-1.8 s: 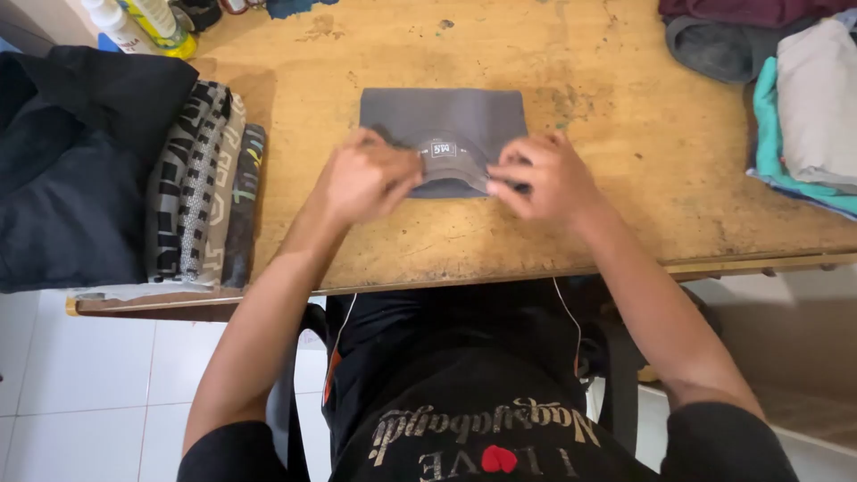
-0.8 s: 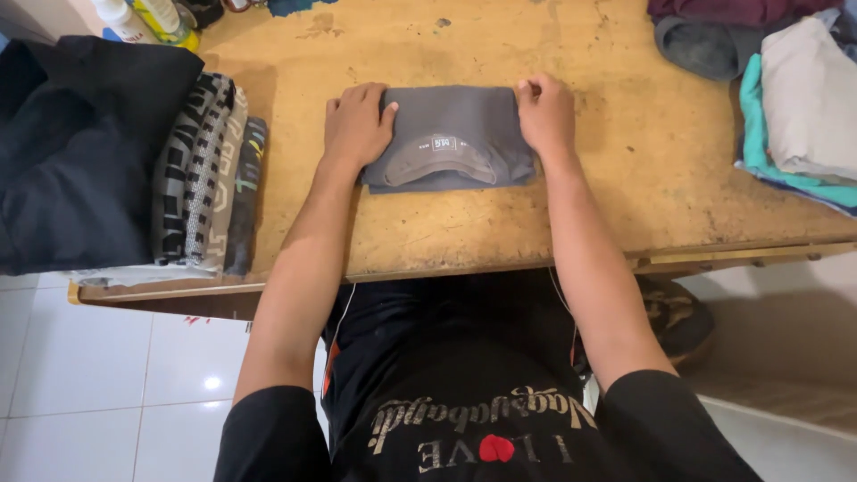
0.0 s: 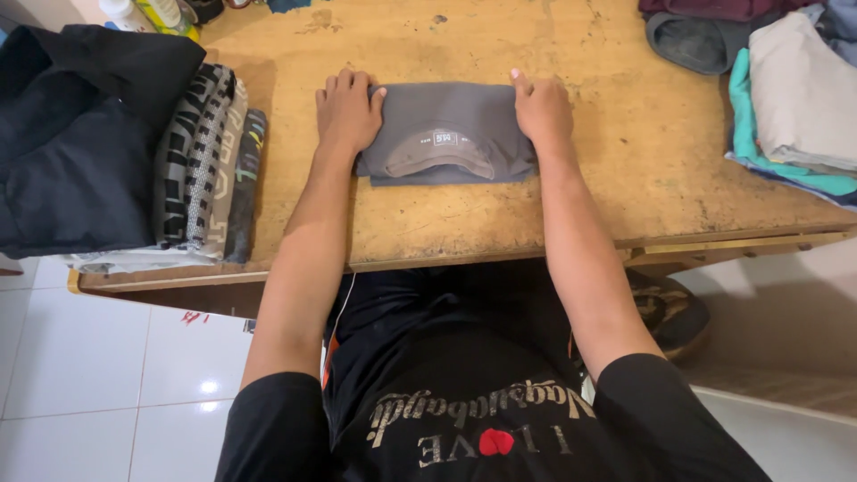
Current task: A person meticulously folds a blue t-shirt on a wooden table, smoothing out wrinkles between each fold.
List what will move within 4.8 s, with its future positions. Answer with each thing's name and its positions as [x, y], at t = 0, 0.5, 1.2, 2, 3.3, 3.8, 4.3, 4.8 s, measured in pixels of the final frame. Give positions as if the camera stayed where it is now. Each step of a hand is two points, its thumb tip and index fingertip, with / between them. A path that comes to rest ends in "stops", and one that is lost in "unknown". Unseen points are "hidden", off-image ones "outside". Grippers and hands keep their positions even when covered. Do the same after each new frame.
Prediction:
left hand: [382, 89]/[373, 86] [370, 97]/[355, 117] [361, 180]/[344, 189] [425, 119]/[414, 89] [445, 166]/[433, 87] [443, 202]/[453, 114] [444, 195]/[461, 160] [446, 200]/[464, 136]
right hand: [517, 71]/[532, 114] [510, 91]/[533, 116] [507, 98]/[525, 117] [481, 101]/[487, 78] [505, 128]/[522, 146] [525, 121]/[542, 140] [488, 197]/[488, 164] [455, 179]/[457, 162]

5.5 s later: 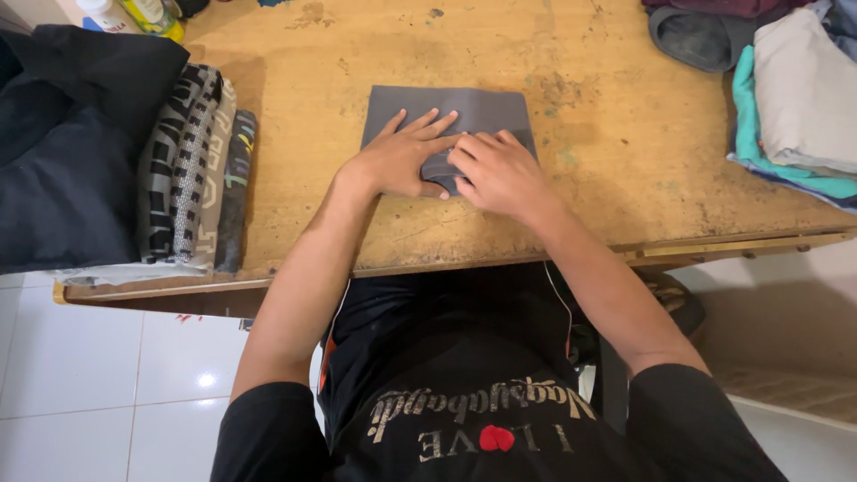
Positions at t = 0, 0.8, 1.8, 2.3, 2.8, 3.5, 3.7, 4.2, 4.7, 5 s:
left hand: [446, 200]/[465, 138] [452, 151]/[466, 126] [399, 78]/[368, 96] [377, 79]/[362, 96] [373, 79]/[366, 103] [380, 92]/[363, 119] [375, 91]/[362, 121] [401, 158]/[381, 153] [481, 193]/[466, 174] [497, 203]/[507, 183]
right hand: [458, 180]/[458, 162] [464, 167]/[463, 160] [502, 60]/[529, 96] [544, 64]/[546, 99] [523, 67]/[545, 103] [512, 76]/[535, 121] [516, 76]/[541, 122] [520, 166]/[522, 145] [524, 196]/[524, 174] [534, 193]/[537, 176]

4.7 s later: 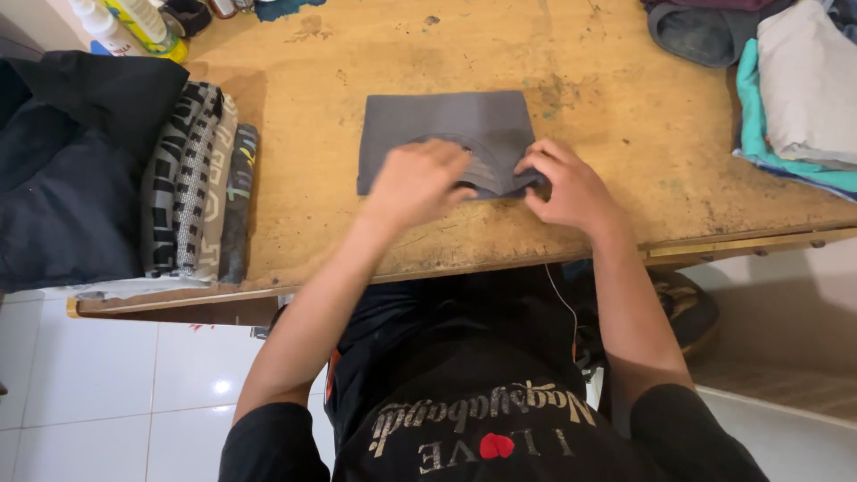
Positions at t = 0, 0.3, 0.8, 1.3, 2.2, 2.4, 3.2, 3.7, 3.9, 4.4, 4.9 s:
left hand: [480, 194]/[464, 176] [497, 203]/[506, 183] [493, 195]/[493, 192] [378, 198]/[371, 170] [383, 206]/[385, 158] [379, 204]/[382, 155] [382, 198]/[378, 190] [420, 202]/[421, 171] [416, 200]/[421, 174] [420, 172]/[425, 153] [447, 151]/[443, 109]
right hand: [523, 196]/[523, 173] [534, 193]/[537, 175] [541, 198]/[539, 185] [529, 188]/[530, 184] [384, 190]/[387, 189] [388, 197]/[386, 193] [465, 197]/[459, 159] [457, 175]/[453, 174] [459, 186]/[455, 185] [481, 185]/[466, 169] [448, 134]/[449, 98]

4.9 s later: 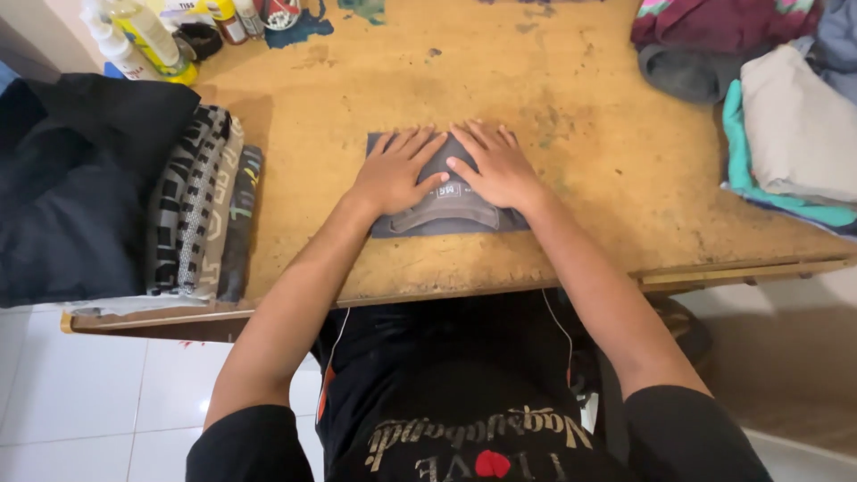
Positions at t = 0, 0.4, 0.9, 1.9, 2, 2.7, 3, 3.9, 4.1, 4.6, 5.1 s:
left hand: [447, 179]/[444, 139] [411, 153]/[410, 128] [382, 127]/[367, 126] [378, 128]/[372, 135] [388, 144]/[376, 149] [427, 227]/[416, 179] [424, 229]/[415, 180] [446, 169]/[440, 136] [443, 167]/[437, 135] [385, 115]/[373, 103] [362, 73]/[363, 71]
right hand: [449, 163]/[450, 129] [466, 151]/[473, 123] [517, 114]/[525, 95] [439, 182]/[436, 137] [439, 183]/[436, 137] [426, 213]/[414, 163] [424, 213]/[415, 164] [463, 162]/[462, 127] [462, 160]/[462, 127] [433, 147]/[466, 143] [432, 155]/[439, 149]

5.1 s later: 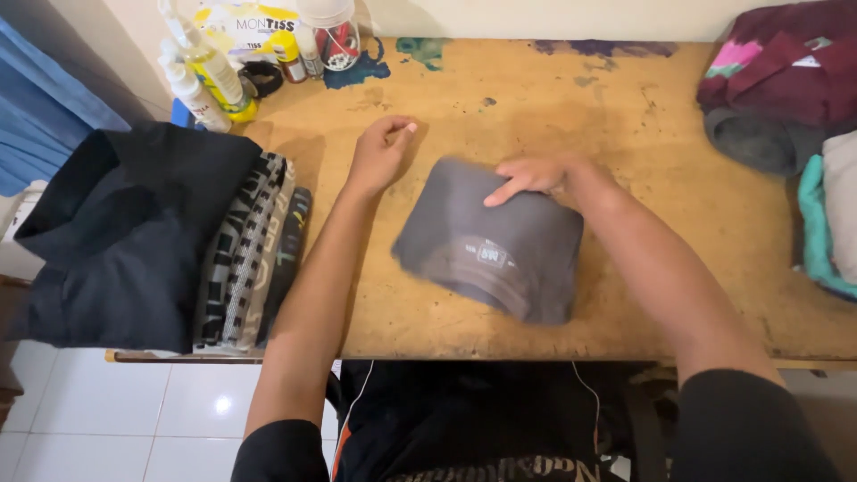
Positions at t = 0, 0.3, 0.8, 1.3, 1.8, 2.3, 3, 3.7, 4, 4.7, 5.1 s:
folded blue-gray t-shirt: [490, 238] [477, 169] [454, 183] [451, 190] [457, 193] [469, 180] [469, 191] [466, 190] [466, 191] [475, 184] [480, 182]
left hand: [416, 128]/[416, 125] [399, 114]/[402, 117] [483, 199]/[487, 176] [464, 206]/[452, 166] [417, 190]/[378, 199] [410, 166]/[391, 175] [408, 187]/[369, 175] [393, 164]/[358, 181] [426, 188]/[383, 194] [420, 167]/[400, 161] [425, 153]/[424, 151]
right hand: [480, 219]/[487, 210] [499, 139]/[503, 149] [494, 197]/[485, 249] [493, 200]/[492, 165] [514, 198]/[535, 193] [538, 170]/[541, 173] [532, 166]/[550, 141] [560, 161]/[575, 182] [527, 194]/[541, 214] [527, 196]/[524, 182] [540, 171]/[530, 174]

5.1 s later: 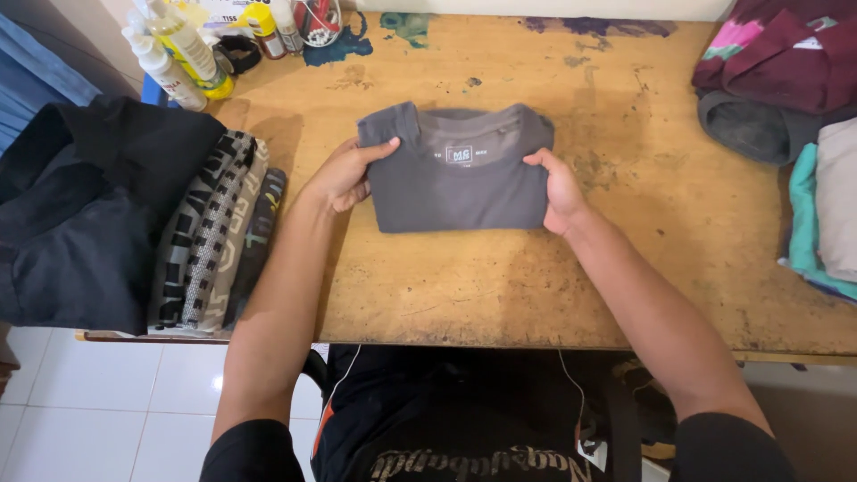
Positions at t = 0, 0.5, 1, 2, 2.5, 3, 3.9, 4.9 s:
folded blue-gray t-shirt: [458, 171] [470, 171] [481, 168] [407, 210] [314, 257] [310, 258] [311, 259] [298, 270]
left hand: [399, 141]/[401, 138] [407, 135]/[408, 143] [423, 140]/[425, 142] [356, 238]/[359, 227] [307, 336]/[301, 328] [336, 325]/[318, 276] [332, 328]/[315, 280] [106, 370]/[91, 352]
right hand: [520, 161]/[511, 164] [524, 132]/[525, 142] [548, 124]/[543, 150] [444, 150]/[460, 138] [307, 183]/[306, 163] [305, 191]/[307, 163] [314, 262]/[297, 226] [199, 126]/[194, 133]

